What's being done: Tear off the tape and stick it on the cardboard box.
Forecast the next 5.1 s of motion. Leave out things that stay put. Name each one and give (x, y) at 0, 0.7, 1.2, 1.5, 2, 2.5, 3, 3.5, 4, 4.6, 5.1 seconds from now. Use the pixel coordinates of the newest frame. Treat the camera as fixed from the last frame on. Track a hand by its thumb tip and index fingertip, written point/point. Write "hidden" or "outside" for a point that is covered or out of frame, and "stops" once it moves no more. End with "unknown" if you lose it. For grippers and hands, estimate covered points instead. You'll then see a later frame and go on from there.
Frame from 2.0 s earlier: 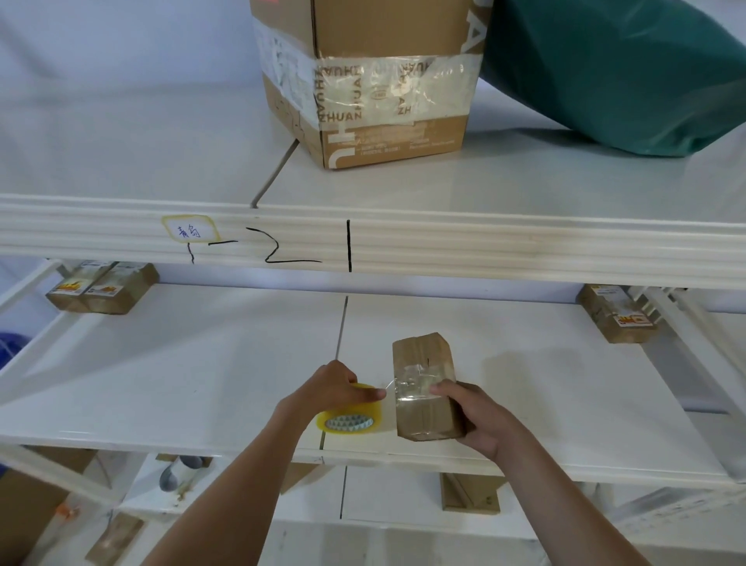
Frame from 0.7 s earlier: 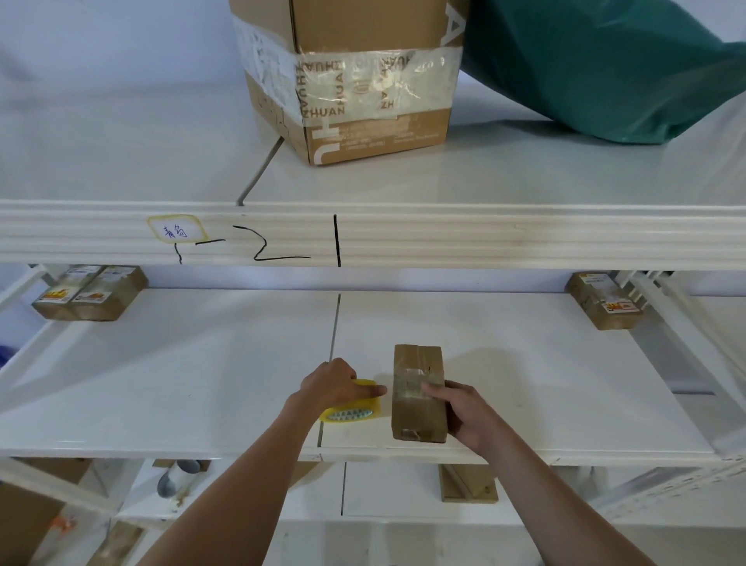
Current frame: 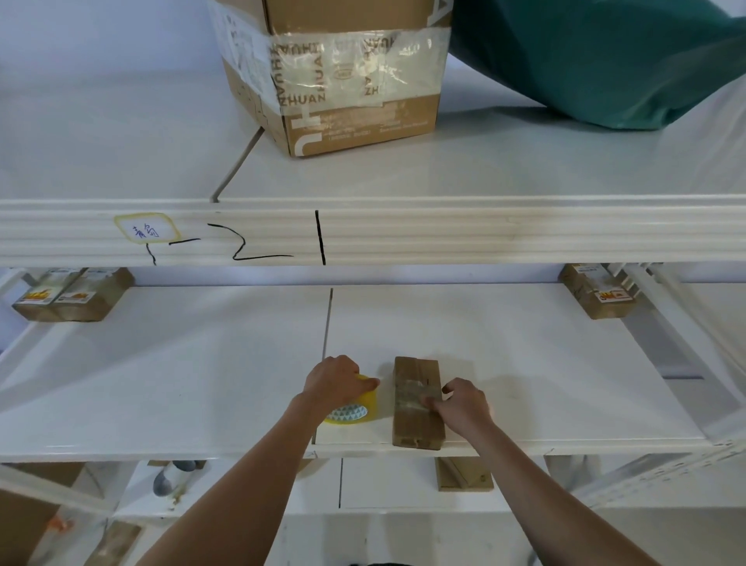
yellow tape roll: (351, 404) (355, 405) (355, 405) (354, 404) (352, 404) (351, 404) (352, 404) (354, 405) (353, 405) (340, 409) (336, 415)
small pink box cutter: hidden (475, 388) (448, 354) (412, 375) (403, 386) (402, 389) (398, 389) (407, 383) (415, 378) (414, 378) (452, 342)
left hand: (374, 376)/(353, 386) (377, 375)/(357, 383) (376, 375)/(357, 383) (376, 375)/(354, 386) (375, 375)/(352, 389) (375, 376)/(353, 390) (376, 377)/(353, 390) (376, 381)/(380, 377) (385, 393)/(376, 386) (369, 383)/(366, 382) (356, 381)/(356, 380)
right hand: (419, 394)/(443, 390) (469, 400)/(476, 392) (446, 357)/(443, 350) (413, 366)/(409, 377) (398, 379)/(400, 387) (390, 383)/(396, 388) (390, 384)/(396, 391) (409, 381)/(406, 388) (417, 373)/(412, 375) (417, 375)/(413, 377) (449, 334)/(446, 339)

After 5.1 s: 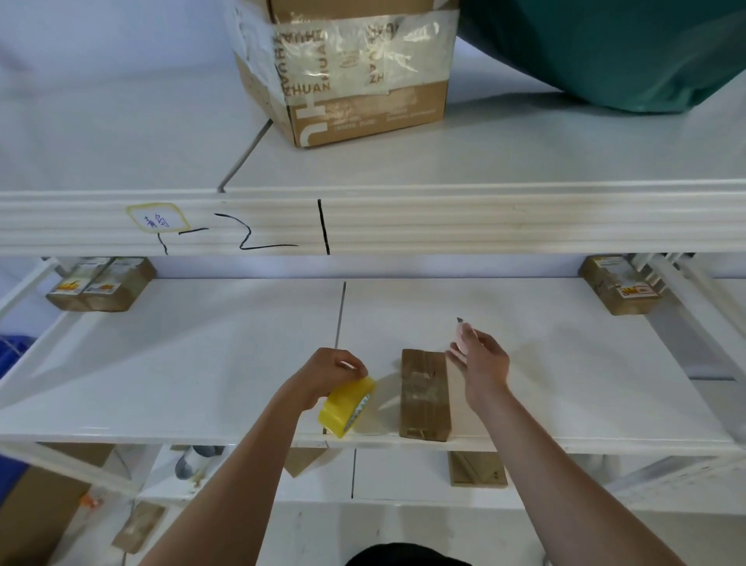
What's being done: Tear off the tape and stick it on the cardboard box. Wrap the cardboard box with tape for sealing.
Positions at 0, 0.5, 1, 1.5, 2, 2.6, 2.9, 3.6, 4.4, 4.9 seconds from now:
yellow tape roll: (346, 406) (375, 404) (384, 433) (358, 467) (321, 498) (323, 517) (331, 507) (335, 486) (341, 478) (341, 478)
small pink box cutter: (464, 336) (482, 370) (498, 401) stops
left hand: (366, 373)/(366, 372) (377, 377)/(378, 371) (384, 389)/(382, 382) (370, 459)/(363, 412) (341, 476)/(326, 441) (348, 475)/(340, 469) (355, 469)/(346, 470) (351, 454)/(343, 458) (330, 416)/(325, 456) (397, 391)/(385, 405)
right hand: (461, 328)/(458, 332) (487, 386)/(510, 391) (388, 381)/(387, 382) (364, 403)/(366, 411) (352, 434)/(343, 445) (352, 430)/(347, 436) (358, 425)/(349, 431) (354, 419)/(348, 425) (360, 399)/(356, 396) (437, 387)/(455, 379)

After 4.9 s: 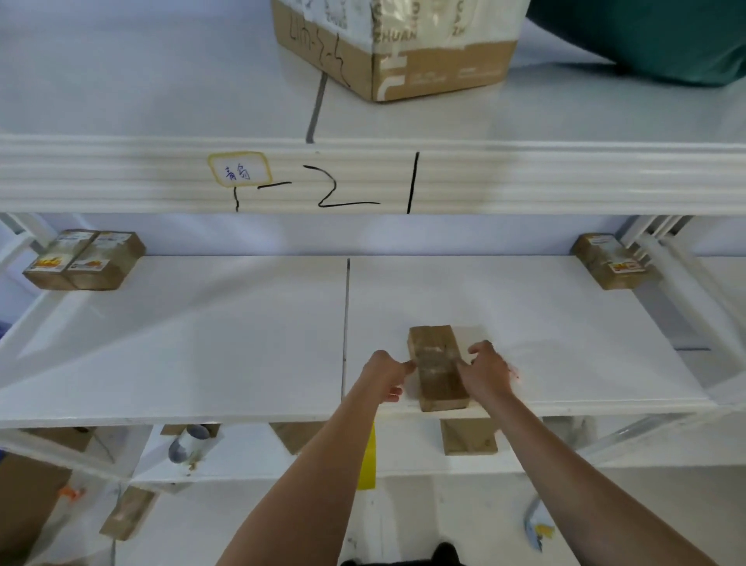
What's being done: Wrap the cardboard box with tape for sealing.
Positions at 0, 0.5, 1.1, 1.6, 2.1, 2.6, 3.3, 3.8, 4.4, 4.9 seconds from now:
small brown cardboard box: (438, 368) (440, 367) (439, 366) (440, 367) (443, 365) (466, 340) (487, 329) (485, 308) (592, 284) (701, 311)
left hand: (414, 362)/(401, 377) (426, 366)/(419, 372) (414, 355)/(413, 378) (402, 369)/(413, 360) (418, 366)/(421, 373) (454, 318)/(441, 337) (476, 312)/(463, 320) (498, 311)/(467, 301) (611, 269)/(564, 257) (694, 282)/(660, 284)
right hand: (453, 357)/(469, 350) (448, 361)/(459, 373) (448, 359)/(460, 366) (454, 363)/(462, 366) (452, 364)/(457, 368) (474, 339)/(480, 337) (487, 307)/(487, 317) (533, 308)/(526, 303) (612, 257)/(584, 261) (708, 284)/(666, 286)

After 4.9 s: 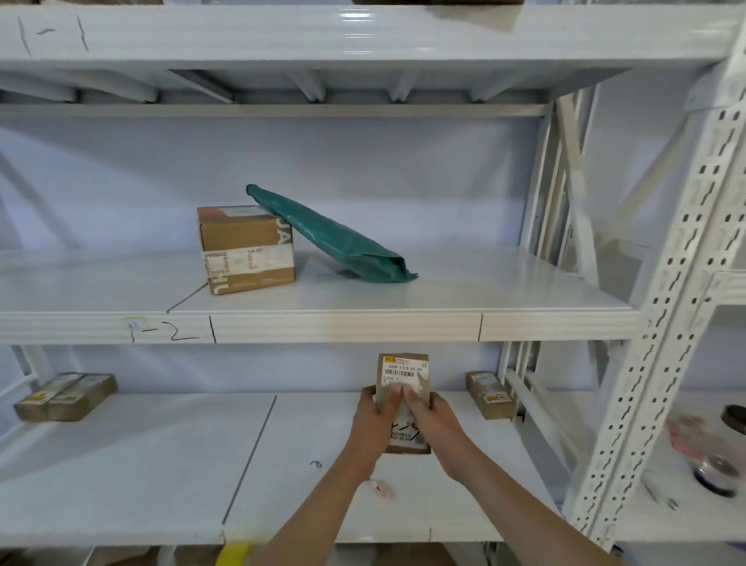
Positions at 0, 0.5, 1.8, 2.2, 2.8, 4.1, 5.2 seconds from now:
small brown cardboard box: (403, 403) (430, 430) (383, 405) (386, 406) (389, 413) (363, 444) (80, 478)
left hand: (398, 384)/(397, 389) (415, 400)/(420, 410) (380, 398)/(374, 393) (384, 400)/(378, 396) (377, 387)/(377, 407) (340, 424)/(344, 420) (43, 485)/(56, 473)
right hand: (405, 385)/(399, 390) (432, 411)/(428, 419) (380, 402)/(380, 402) (388, 401)/(382, 406) (392, 386)/(387, 401) (381, 408)/(390, 400) (106, 445)/(113, 439)

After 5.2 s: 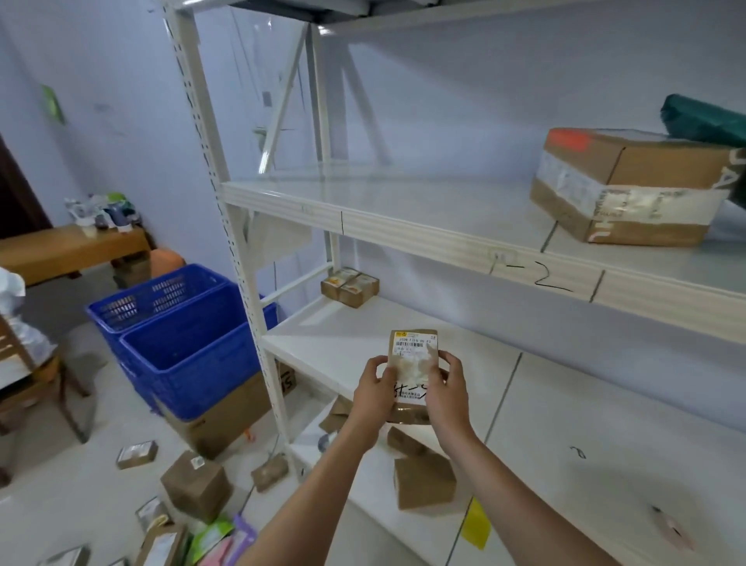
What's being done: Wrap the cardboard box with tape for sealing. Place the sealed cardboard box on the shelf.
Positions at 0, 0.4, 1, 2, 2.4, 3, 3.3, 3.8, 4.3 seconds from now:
small brown cardboard box: (413, 376) (382, 341) (365, 316) (365, 325) (377, 307) (382, 300) (378, 307) stops
left hand: (388, 369)/(392, 362) (363, 323)/(363, 323) (346, 299)/(347, 294) (337, 324)/(348, 314) (350, 310)/(359, 297) (356, 303)/(364, 289) (369, 316)/(380, 300) (465, 381)/(486, 363) (621, 458)/(641, 427)
right hand: (434, 357)/(433, 352) (391, 320)/(393, 318) (367, 291)/(372, 296) (341, 324)/(354, 317) (354, 317)/(369, 302) (362, 303)/(377, 290) (381, 316)/(400, 302) (494, 401)/(532, 394) (680, 471)/(745, 462)

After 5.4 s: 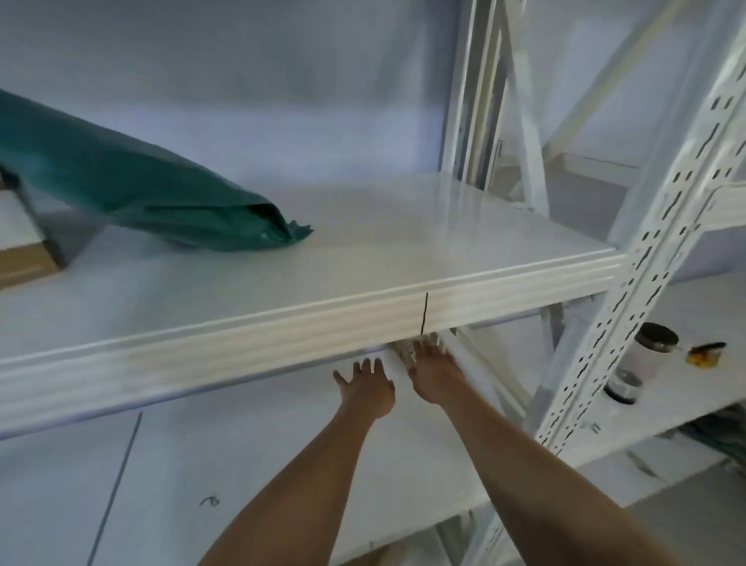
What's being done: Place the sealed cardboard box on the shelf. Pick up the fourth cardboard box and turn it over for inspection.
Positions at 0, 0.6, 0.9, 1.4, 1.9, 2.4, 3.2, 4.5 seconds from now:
small pink box cutter: (311, 506) (311, 506) (311, 506) (311, 506) (311, 506) (311, 506) hidden (265, 494)
small brown cardboard box: (408, 351) (408, 351) (414, 350) (408, 355) (362, 409) (263, 447) (205, 531) (213, 536)
left hand: (388, 379)/(374, 357) (390, 363)/(373, 345) (372, 367)/(358, 348) (368, 370)/(353, 355) (338, 389)/(335, 398) (246, 441)/(267, 454) (194, 530)/(194, 530) (151, 534)/(156, 544)
right hand: (411, 366)/(417, 340) (416, 351)/(420, 330) (403, 334)/(411, 318) (404, 365)/(401, 339) (345, 387)/(348, 389) (265, 426)/(261, 427) (206, 516)/(220, 518) (240, 496)/(253, 492)

